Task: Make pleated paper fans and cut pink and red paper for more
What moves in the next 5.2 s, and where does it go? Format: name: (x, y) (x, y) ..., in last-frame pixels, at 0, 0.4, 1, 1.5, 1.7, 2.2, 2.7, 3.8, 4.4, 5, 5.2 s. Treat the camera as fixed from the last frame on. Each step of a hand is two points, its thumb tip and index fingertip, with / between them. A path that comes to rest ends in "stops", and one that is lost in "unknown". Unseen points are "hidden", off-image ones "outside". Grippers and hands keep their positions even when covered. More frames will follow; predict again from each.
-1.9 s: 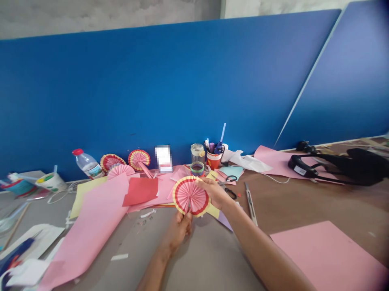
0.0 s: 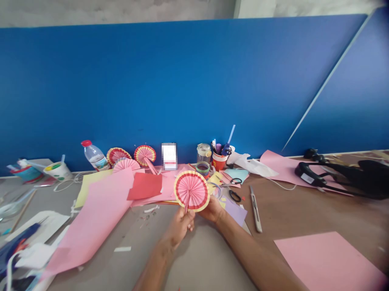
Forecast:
pink pleated paper fan with red and yellow rim: (191, 191) (188, 189) (177, 187) (182, 188) (183, 188) (180, 188) (172, 186) stops
left hand: (196, 210)/(193, 215) (193, 207)/(190, 205) (186, 201)/(184, 208) (187, 202)/(186, 212) (190, 203)/(188, 213) (186, 201)/(185, 214) (179, 199)/(181, 211) unknown
right hand: (198, 192)/(189, 196) (206, 182)/(192, 185) (188, 198)/(183, 193) (188, 194)/(188, 191) (190, 190)/(190, 192) (192, 187)/(190, 182) (187, 184)/(187, 177) (178, 170)/(178, 173) stops

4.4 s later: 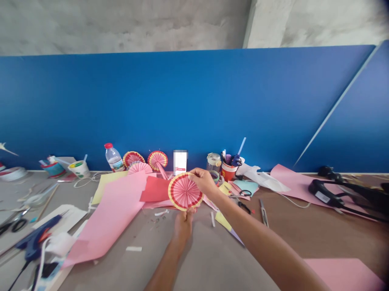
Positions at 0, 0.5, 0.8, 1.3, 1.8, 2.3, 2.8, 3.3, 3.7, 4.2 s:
pink pleated paper fan with red and yellow rim: (185, 192) (187, 192) (186, 192) (178, 190) (180, 191) (180, 192) (182, 192) (179, 191) (180, 186) (165, 187)
right hand: (190, 175)/(191, 178) (191, 175)/(191, 178) (191, 176)/(191, 179) (195, 179)/(192, 174) (187, 199)/(185, 193) (185, 193)/(187, 194) (189, 194)/(188, 196) (191, 191)/(189, 189) (187, 183)/(187, 183) (173, 181)/(174, 180)

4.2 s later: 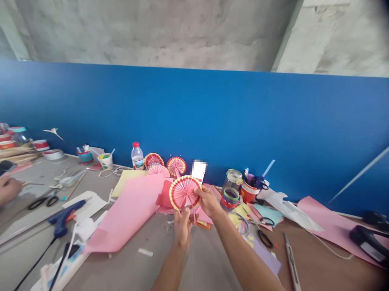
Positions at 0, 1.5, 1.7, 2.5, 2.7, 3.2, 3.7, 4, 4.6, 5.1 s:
pink pleated paper fan with red and yellow rim: (185, 194) (174, 162) (173, 167) (177, 170) stops
thin pink paper stick: hidden hidden hidden hidden hidden (203, 206) (203, 206) (203, 206) (203, 206) (192, 202)
left hand: (188, 207)/(186, 204) (197, 223)/(197, 209) (195, 222)/(197, 213) (184, 209)/(181, 201) (184, 209)/(180, 202) (186, 209)/(185, 206) (190, 211)/(190, 208) stops
right hand: (194, 189)/(195, 189) (181, 162)/(181, 159) (179, 166)/(182, 158) (199, 206)/(195, 199) (201, 227)/(195, 220) (250, 210)/(244, 210) (253, 196)/(249, 190) (241, 203)/(235, 202) (211, 206)/(204, 203) (196, 200)/(194, 201)

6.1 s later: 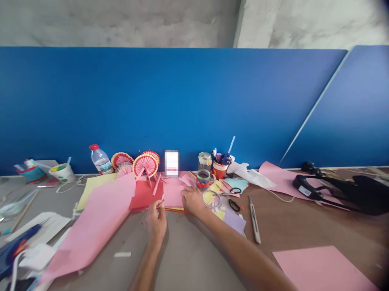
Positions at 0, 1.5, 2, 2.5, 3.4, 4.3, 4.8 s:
large pink paper sheet: (97, 221) (97, 221) (97, 221) (97, 221) (97, 221) (98, 220) (131, 152)
left hand: (162, 205)/(163, 202) (163, 208)/(166, 202) (166, 211)/(168, 205) (167, 211)/(169, 206) (162, 210)/(165, 203) (163, 213)/(163, 204) (161, 210)/(162, 204)
right hand: (183, 197)/(182, 198) (179, 201)/(179, 202) (174, 209)/(174, 208) (181, 193)/(182, 187) (163, 197)/(158, 192) (129, 184)/(129, 184) (159, 163)/(164, 163)

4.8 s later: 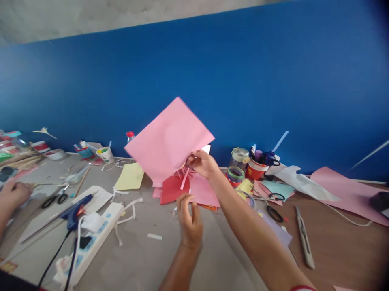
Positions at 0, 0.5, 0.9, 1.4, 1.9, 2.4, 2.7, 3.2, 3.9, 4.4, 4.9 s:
large pink paper sheet: (169, 141) (224, 232) (226, 236) (219, 248) (218, 248) (208, 216) (211, 244) (211, 243) (216, 228) (217, 206) (214, 203)
right hand: (192, 155)/(196, 155) (260, 218)/(253, 224) (260, 224)/(248, 225) (253, 253)/(243, 250) (250, 256)/(252, 263) (241, 232)/(238, 233) (235, 244)/(233, 247) (228, 253)/(219, 239) (240, 242)/(239, 242) (238, 217)/(238, 222) unknown

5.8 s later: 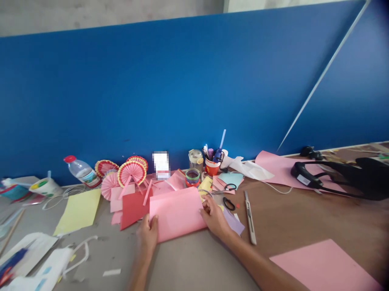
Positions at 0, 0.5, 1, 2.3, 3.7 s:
large pink paper sheet: (177, 213) (176, 215) (176, 215) (181, 254) (180, 227)
left hand: (156, 217)/(154, 220) (152, 217)/(146, 212) (157, 213)/(145, 201) outside (152, 250)/(154, 248)
right hand: (202, 211)/(200, 199) (201, 214)/(202, 192) (199, 211)/(200, 191) outside (209, 245)/(202, 238)

